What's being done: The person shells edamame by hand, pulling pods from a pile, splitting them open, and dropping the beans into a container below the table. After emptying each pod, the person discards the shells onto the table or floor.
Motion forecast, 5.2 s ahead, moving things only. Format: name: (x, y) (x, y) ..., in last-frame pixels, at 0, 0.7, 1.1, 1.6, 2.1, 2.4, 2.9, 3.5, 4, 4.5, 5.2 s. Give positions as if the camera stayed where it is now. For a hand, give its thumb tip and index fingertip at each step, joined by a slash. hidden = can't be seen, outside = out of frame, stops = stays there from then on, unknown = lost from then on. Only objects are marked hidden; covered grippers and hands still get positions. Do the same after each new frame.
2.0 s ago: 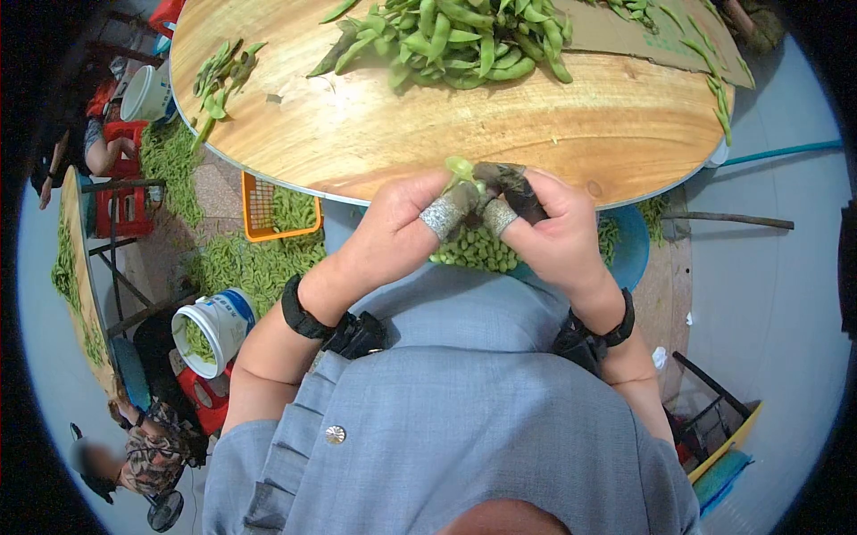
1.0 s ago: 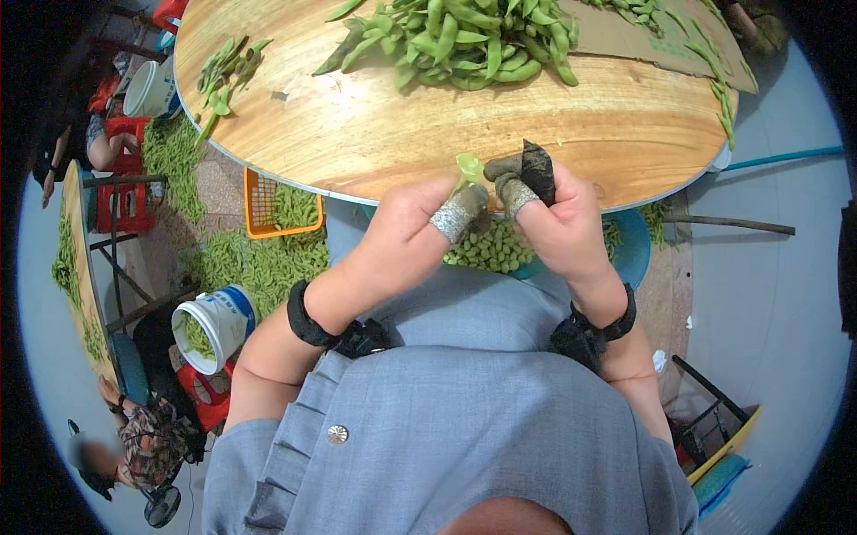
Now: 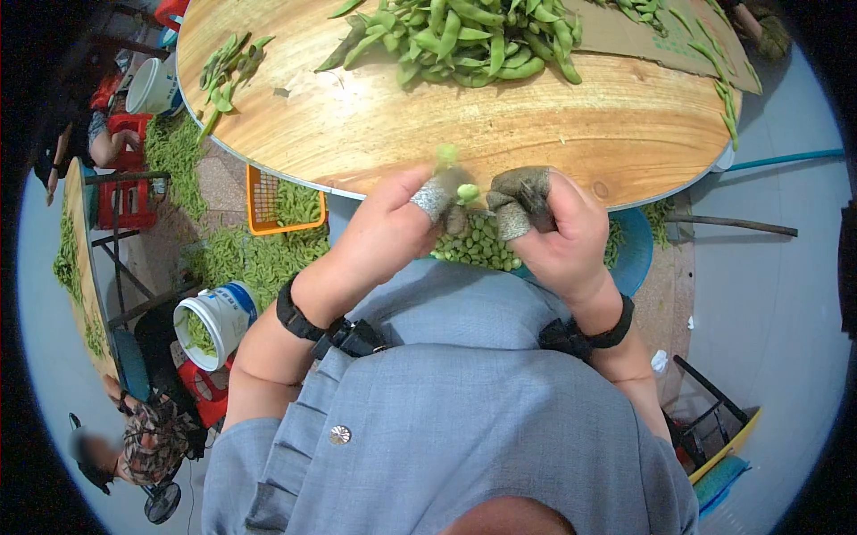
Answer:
small black taped knife: (541, 214) (524, 228) (520, 255) (507, 321) (517, 204) (518, 164) (514, 181) (520, 202) (529, 203) (536, 193) (587, 71)
dark blemished edamame pod: (337, 53) (337, 53) (337, 53) (325, 64) (312, 76) (465, 150) (479, 168) (486, 190) (477, 201) (494, 203) hidden
left hand: (457, 184)/(473, 202) (408, 168)/(421, 140) (317, 171)/(320, 137) (328, 53)/(325, 32) (333, 78)/(321, 63) (451, 169)/(467, 160) (447, 199)/(466, 174) (473, 214)/(475, 182) (471, 195)/(492, 210) (479, 238)/(502, 218) (250, 204)/(229, 174)
right hand: (502, 210)/(503, 184) (518, 241)/(510, 212) (476, 331)/(441, 278) (489, 326)/(451, 259) (504, 224)/(481, 206) (527, 200)/(495, 151) (520, 201)/(490, 153) (530, 229)/(493, 189) (532, 228)/(500, 180) (521, 207)/(523, 184) (573, 82)/(590, 74)

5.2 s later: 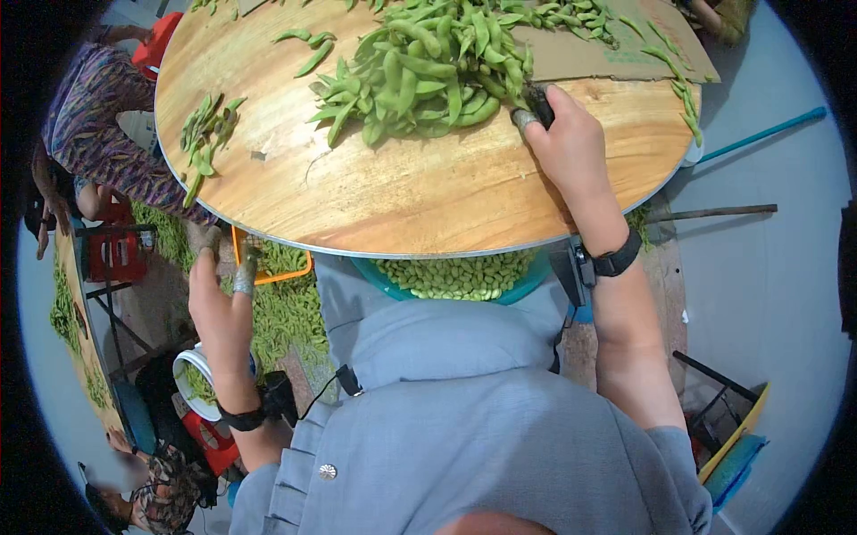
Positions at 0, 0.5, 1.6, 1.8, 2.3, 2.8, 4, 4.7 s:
small black taped knife: (538, 104) (553, 211) (501, 241) (501, 245) (525, 234) (495, 251) (498, 255) (556, 126)
green edamame pod: hidden (509, 221) (472, 236) (473, 233) (468, 231) (459, 261) (450, 282) hidden
left hand: (241, 265)/(219, 238) (473, 219)/(479, 208) (453, 260)/(461, 256) (446, 252)/(456, 234) (455, 254)/(467, 250) (434, 277)/(453, 253) (424, 268)/(432, 268) (260, 243)/(250, 217)
right hand: (525, 118)/(542, 106) (523, 226)/(513, 192) (506, 255)/(474, 218) (506, 269)/(471, 230) (515, 262)/(491, 230) (488, 273)/(500, 251) (470, 277)/(465, 257) (522, 134)/(534, 131)

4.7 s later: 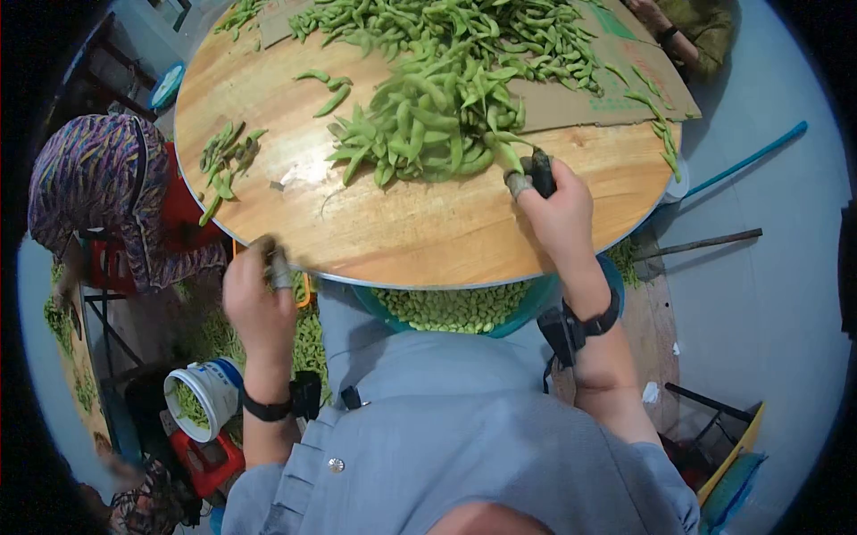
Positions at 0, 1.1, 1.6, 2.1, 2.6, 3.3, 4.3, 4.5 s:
small black taped knife: (542, 173) (479, 263) (478, 275) (501, 278) (509, 281) (491, 278) (491, 271) (485, 271)
green edamame pod: (506, 155) (460, 251) (458, 263) (469, 286) (434, 270) (456, 302) (460, 332) (426, 328)
left hand: (282, 264)/(275, 239) (446, 276)/(451, 256) (433, 278)/(437, 265) (442, 308)/(470, 288) (423, 291)/(439, 269) (442, 301)/(447, 308) (447, 290)/(461, 291) (429, 285)/(448, 292)
right hand: (514, 180)/(524, 177) (478, 282)/(454, 249) (476, 287)/(451, 257) (484, 290)/(488, 262) (486, 297)/(492, 279) (469, 295)/(457, 287) (465, 289)/(460, 277) (460, 298)/(454, 288)

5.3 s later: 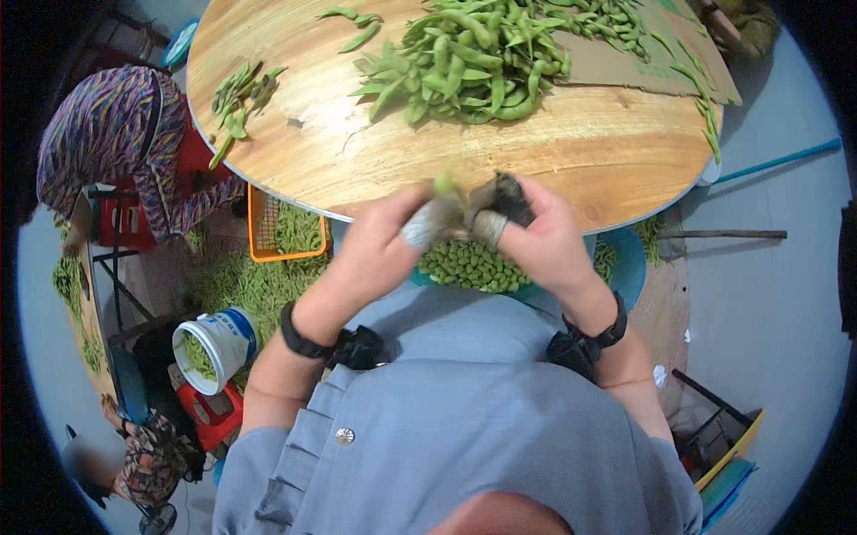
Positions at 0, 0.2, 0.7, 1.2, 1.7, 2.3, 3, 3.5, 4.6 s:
small black taped knife: (512, 201) (518, 194) (500, 207) (496, 220) (517, 228) (520, 235) (524, 242) (555, 104) (545, 196)
green edamame pod: (446, 190) (457, 192) (463, 194) (466, 211) (483, 218) (458, 206) (491, 254) (295, 218) hidden
left hand: (432, 207)/(438, 194) (452, 210)/(455, 192) (461, 219)/(467, 205) (458, 226)/(461, 219) (468, 214)/(479, 225) (452, 233)/(468, 213) (469, 284)/(485, 272) (293, 244)/(285, 212) (492, 207)/(510, 201)
right hand: (483, 216)/(479, 201) (490, 212)/(482, 195) (502, 234)/(483, 198) (503, 244)/(468, 203) (520, 249)/(490, 206) (508, 256)/(506, 230) (503, 266)/(507, 245) (536, 120)/(558, 109) (542, 221)/(513, 187)

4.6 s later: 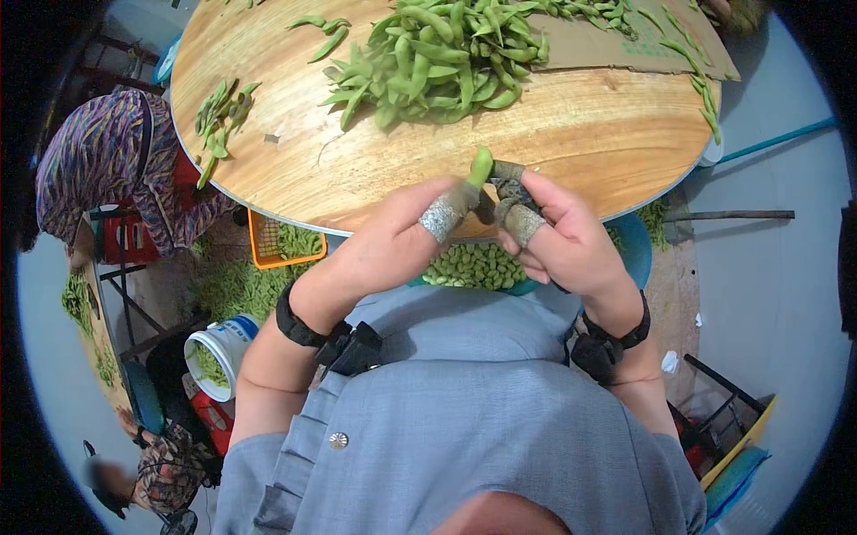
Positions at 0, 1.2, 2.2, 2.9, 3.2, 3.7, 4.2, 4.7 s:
small black taped knife: (517, 197) (526, 239) (524, 260) (527, 219) (522, 229) (527, 225) (519, 222) (514, 211)
green edamame pod: (478, 170) (478, 210) (458, 228) (466, 250) (469, 253) (465, 245) (484, 287) (484, 292)
left hand: (459, 212)/(482, 204) (462, 245)/(472, 237) (440, 248)/(448, 271) (473, 264)/(467, 253) (471, 271)/(470, 260) (458, 231)/(471, 250) (460, 264)/(475, 246) (450, 262)/(455, 279)
right hand: (514, 224)/(483, 189) (524, 249)/(492, 226) (502, 271)/(501, 232) (494, 234)/(484, 237) (497, 239)/(482, 245) (497, 237)/(484, 238) (489, 246)/(483, 213) (485, 241)/(477, 222)

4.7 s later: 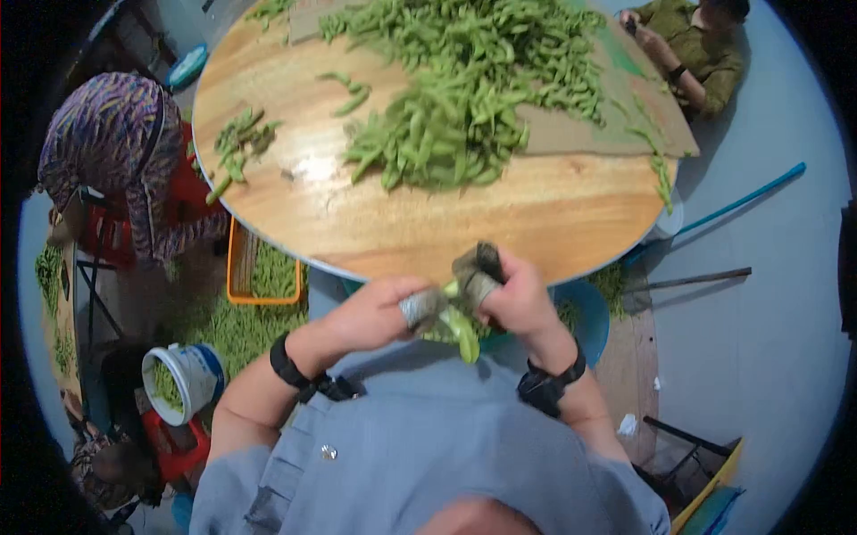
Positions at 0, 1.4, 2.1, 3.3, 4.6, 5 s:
small black taped knife: (489, 265) (502, 180) (539, 231) (524, 236) (519, 251) (491, 285)
green edamame pod: hidden hidden (507, 229) (495, 218) (464, 240) (453, 250)
left hand: (435, 301)/(437, 317) (252, 275)/(247, 256) (488, 236)/(492, 228) (482, 235)/(484, 227) (453, 257)/(456, 265) (441, 319)/(451, 309)
right hand: (465, 287)/(459, 272) (492, 187)/(503, 174) (514, 238)/(519, 214) (519, 252)/(499, 231) (503, 261)/(496, 242) (477, 305)/(471, 285)

